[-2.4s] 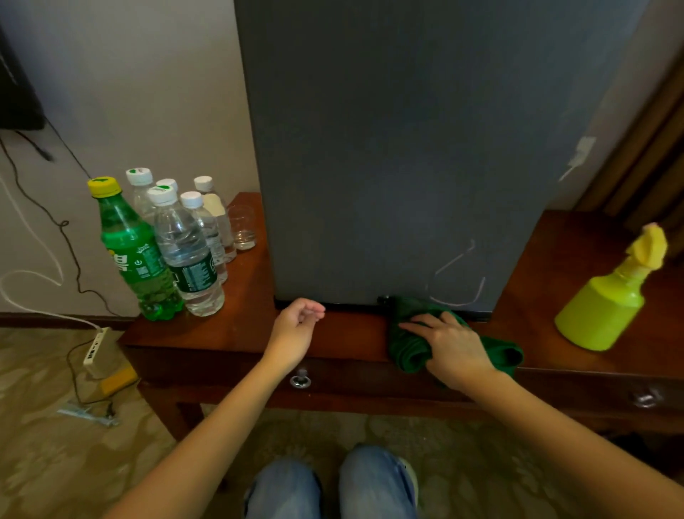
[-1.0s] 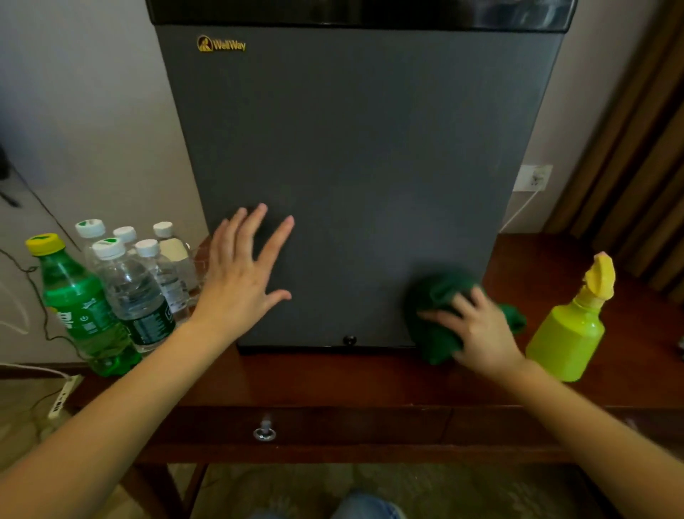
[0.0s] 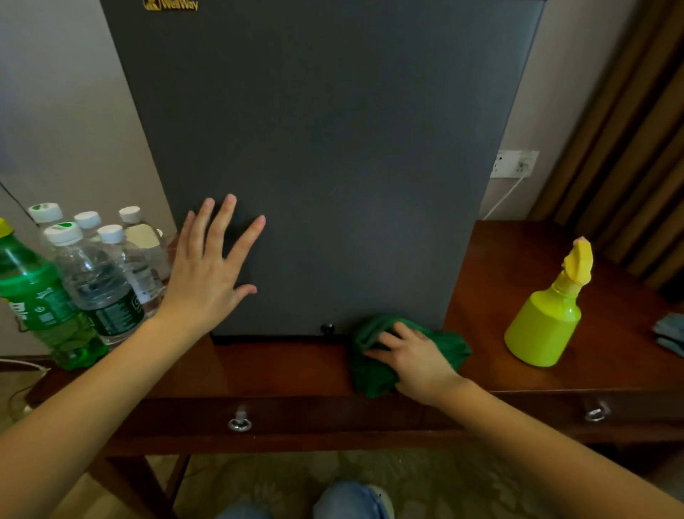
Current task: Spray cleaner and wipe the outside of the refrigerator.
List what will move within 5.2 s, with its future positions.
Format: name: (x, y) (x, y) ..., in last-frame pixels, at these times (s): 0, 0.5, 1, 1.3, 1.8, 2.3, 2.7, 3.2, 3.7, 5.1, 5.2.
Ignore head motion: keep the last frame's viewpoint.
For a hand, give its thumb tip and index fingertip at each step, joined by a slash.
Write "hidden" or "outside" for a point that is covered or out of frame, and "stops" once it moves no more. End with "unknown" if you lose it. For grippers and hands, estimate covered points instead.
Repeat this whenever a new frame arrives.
green cleaning cloth: (393, 351) (452, 364) (382, 332) (427, 111) (427, 351) (477, 116) (485, 128) (185, 38) (284, 16) (272, 353) (280, 356)
left hand: (248, 288)/(255, 210) (247, 292)/(257, 210) (240, 292)/(254, 211) (239, 291)/(252, 212) (240, 292)/(252, 212) (243, 310)/(258, 212) (246, 318)/(260, 218) (249, 313)/(255, 210) (198, 213)/(157, 106) (229, 252)/(241, 243) (231, 257)/(241, 246)
right hand: (402, 382)/(368, 350) (446, 359)/(439, 331) (375, 347)/(341, 329) (418, 127)/(388, 81) (443, 376)/(391, 340) (440, 98)/(476, 60) (468, 142)/(466, 76) (189, 83)/outside (257, 52)/outside (231, 361)/(209, 346) (253, 367)/(230, 348)

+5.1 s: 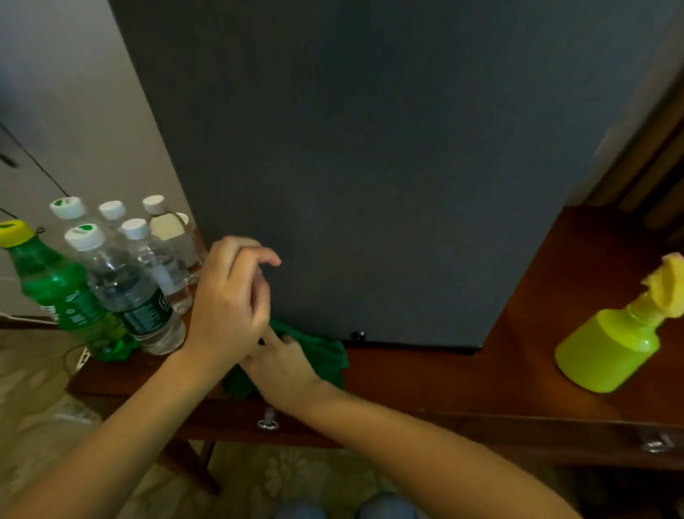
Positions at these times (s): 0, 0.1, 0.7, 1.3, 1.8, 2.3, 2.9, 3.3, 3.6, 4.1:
green cleaning cloth: (299, 358) (308, 362) (491, 386) outside (544, 158) (636, 279) outside outside hidden hidden
yellow-green spray bottle: (616, 340) (616, 340) (616, 340) (616, 340) (616, 340) (616, 340) (657, 332) hidden outside outside
left hand: (256, 267)/(269, 257) (259, 274)/(270, 261) (271, 313)/(307, 295) outside/(530, 85) (470, 105)/(539, 108) (584, 226)/(601, 242) (630, 210)/(646, 223) unknown
right hand: (258, 366)/(237, 349) (280, 373)/(257, 351) (486, 382)/(465, 372) unknown

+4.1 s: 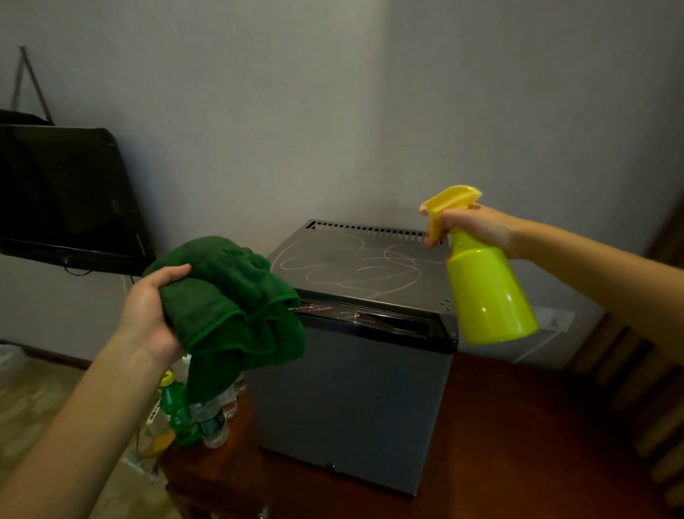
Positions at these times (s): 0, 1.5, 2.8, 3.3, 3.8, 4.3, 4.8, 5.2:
green cleaning cloth: (227, 310) (376, 465) (455, 483) (496, 359) (430, 293) (434, 253) (399, 280) (402, 242)
yellow-green spray bottle: (481, 274) (517, 464) (506, 490) stops
left hand: (205, 271)/(218, 265) (359, 412)/(375, 419) (446, 444)/(465, 453) (467, 315)/(458, 295) (266, 245)/(266, 244) (260, 251)/(269, 254) (259, 255)/(269, 256) (255, 258)/(267, 256)
right hand: (443, 231)/(427, 231) (503, 438)/(511, 400) (520, 484)/(534, 442) (508, 338)/(480, 330) (435, 307)/(402, 271) (404, 240)/(413, 241) (373, 294)/(369, 278) (368, 236)/(379, 231)

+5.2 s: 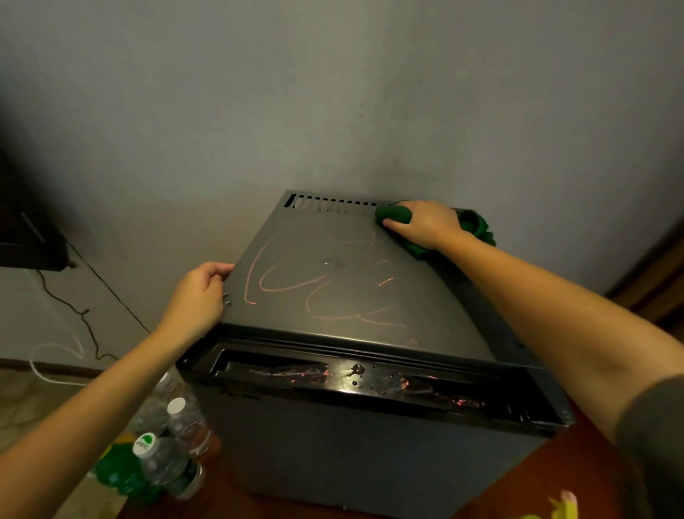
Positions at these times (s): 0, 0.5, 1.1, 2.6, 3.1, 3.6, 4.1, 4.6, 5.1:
green cleaning cloth: (427, 230) (408, 296) (367, 313) (302, 217) (386, 309) (410, 318) (273, 282) (494, 295) (372, 234)
left hand: (216, 272)/(235, 264) (214, 273)/(235, 265) (211, 281)/(235, 266) (215, 272)/(226, 257) (195, 258)/(203, 244) (209, 248)/(224, 242) (192, 244)/(203, 235) (246, 248)/(252, 254) (249, 260)/(251, 243)
right hand: (382, 223)/(391, 212) (363, 309)/(353, 277) (321, 333)/(312, 295) (252, 221)/(269, 210) (330, 291)/(344, 266) (370, 314)/(381, 282) (193, 286)/(207, 267) (420, 260)/(440, 251) (327, 228)/(339, 214)

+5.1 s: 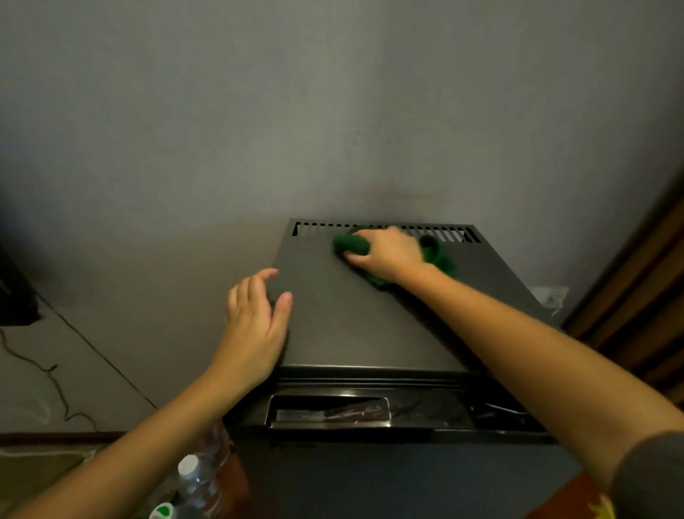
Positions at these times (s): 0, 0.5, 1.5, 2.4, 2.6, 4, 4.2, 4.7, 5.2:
green cleaning cloth: (390, 257) (371, 255) (526, 327) (526, 437) (393, 422) (363, 406) (412, 419) (361, 417) (376, 423)
left hand: (286, 296)/(278, 278) (280, 311)/(290, 290) (286, 310)/(300, 297) (284, 302)/(296, 298) stops
right hand: (346, 255)/(353, 240) (320, 258)/(323, 242) (493, 349)/(478, 312) (487, 464)/(438, 414) (366, 471)/(320, 431) (315, 457)/(255, 396) (369, 474)/(312, 412) (297, 458)/(259, 394) (304, 455)/(266, 393)

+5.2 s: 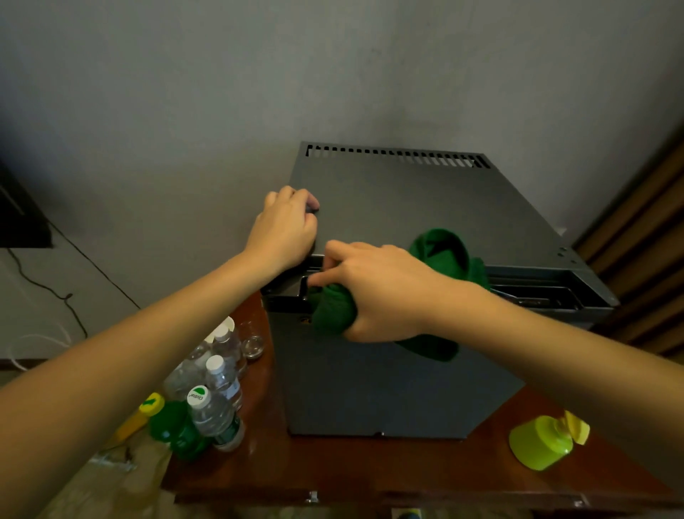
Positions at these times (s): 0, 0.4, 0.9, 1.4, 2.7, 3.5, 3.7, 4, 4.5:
green cleaning cloth: (395, 297) (504, 312) (327, 302) (542, 317) (440, 242) (467, 249) (456, 251) (358, 249) (443, 262)
left hand: (303, 211)/(313, 205) (301, 210)/(313, 202) (235, 198)/(245, 183) (249, 230)/(272, 220) (525, 305)/(538, 282) (551, 311)/(540, 299) (515, 310)/(516, 296) (428, 298)/(436, 268) (511, 304)/(500, 274)
right hand: (333, 321)/(297, 274) (443, 330)/(414, 276) (244, 292)/(260, 263) (482, 310)/(458, 276) (513, 227)/(502, 187) (515, 228)/(500, 192) (514, 228)/(498, 197) (516, 227)/(492, 209) (521, 229)/(494, 217)

